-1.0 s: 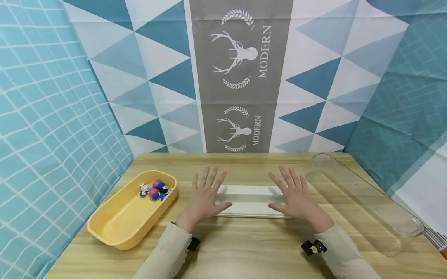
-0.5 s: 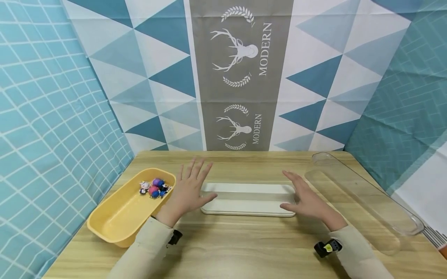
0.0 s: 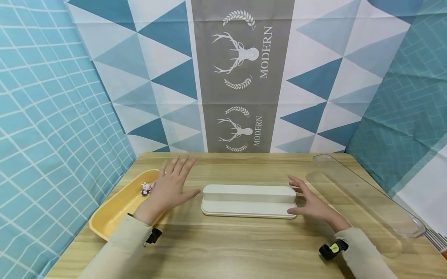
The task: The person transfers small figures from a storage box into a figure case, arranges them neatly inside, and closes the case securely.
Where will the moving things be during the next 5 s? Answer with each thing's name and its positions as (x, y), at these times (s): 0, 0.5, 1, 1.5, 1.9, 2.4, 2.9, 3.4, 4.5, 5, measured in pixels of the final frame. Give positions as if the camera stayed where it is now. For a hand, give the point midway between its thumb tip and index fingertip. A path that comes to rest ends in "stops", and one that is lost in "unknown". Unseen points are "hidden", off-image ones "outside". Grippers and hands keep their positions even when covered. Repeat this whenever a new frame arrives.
white figurine with dark blue accents: (146, 188) (146, 188) (146, 188) (146, 188) (146, 188) (146, 188) (147, 184) (148, 180) (164, 158) (181, 160)
left hand: (193, 175) (171, 167) (157, 168) (151, 172) (146, 178) (143, 185) (143, 191) (144, 183) (162, 159) (179, 162)
right hand: (286, 194) (289, 198) (289, 201) stops

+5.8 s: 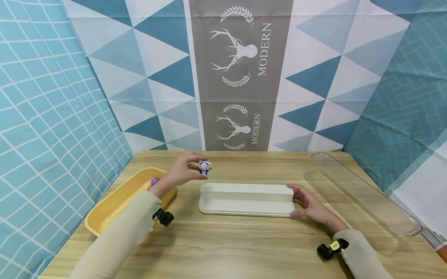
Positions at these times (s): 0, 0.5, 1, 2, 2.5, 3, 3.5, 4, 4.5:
white figurine with dark blue accents: (205, 167) (217, 173) (230, 178) (259, 192) (272, 199) (277, 201) (282, 205) stops
left hand: (204, 169) (217, 176) (231, 181) (261, 195) (274, 202) (279, 204) stops

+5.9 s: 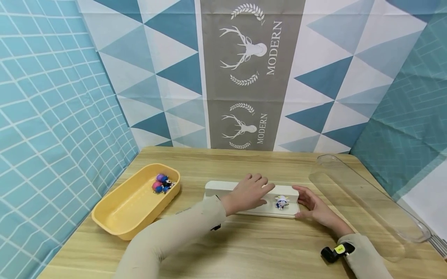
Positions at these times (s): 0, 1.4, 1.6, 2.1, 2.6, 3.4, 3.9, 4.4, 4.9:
figurine with pink hat: (158, 187) (158, 187) (158, 187) (158, 187) (158, 187) (158, 187) (158, 185) (159, 184) (159, 175)
left hand: (267, 197) (216, 183) (210, 184) (190, 174) (173, 168) (156, 176) (153, 181) (152, 185) unknown

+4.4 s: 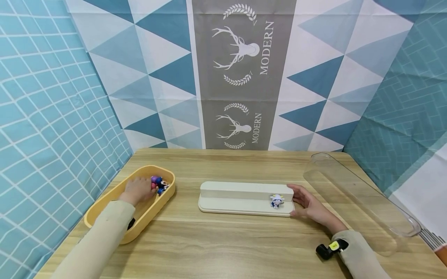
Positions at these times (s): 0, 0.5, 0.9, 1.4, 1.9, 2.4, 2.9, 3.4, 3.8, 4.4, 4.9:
figurine with pink hat: (153, 186) (152, 177) (152, 170) (151, 158) (153, 153) (161, 152) (176, 157) (193, 163) (206, 169) (219, 174) (228, 178)

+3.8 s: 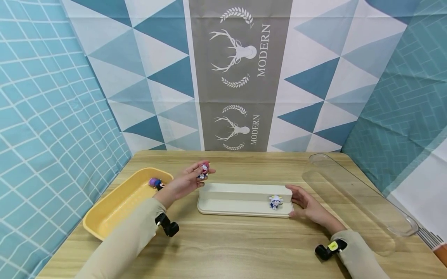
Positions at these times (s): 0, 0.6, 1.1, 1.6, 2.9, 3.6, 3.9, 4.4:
figurine with pink hat: (204, 170) (217, 175) (226, 180) (238, 185) (251, 197) (257, 202) stops
left hand: (203, 165) (217, 172) (225, 179) (236, 186) (251, 200) (257, 206) stops

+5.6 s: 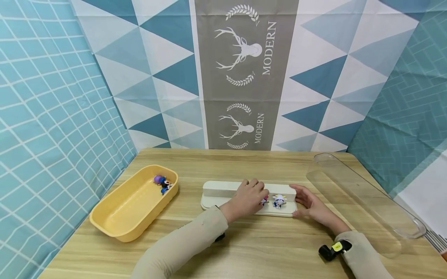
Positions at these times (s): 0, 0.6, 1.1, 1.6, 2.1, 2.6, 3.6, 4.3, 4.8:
left hand: (261, 201) (260, 203) (250, 201) (237, 199) (223, 188) (210, 182) (186, 173) (171, 167) (162, 169)

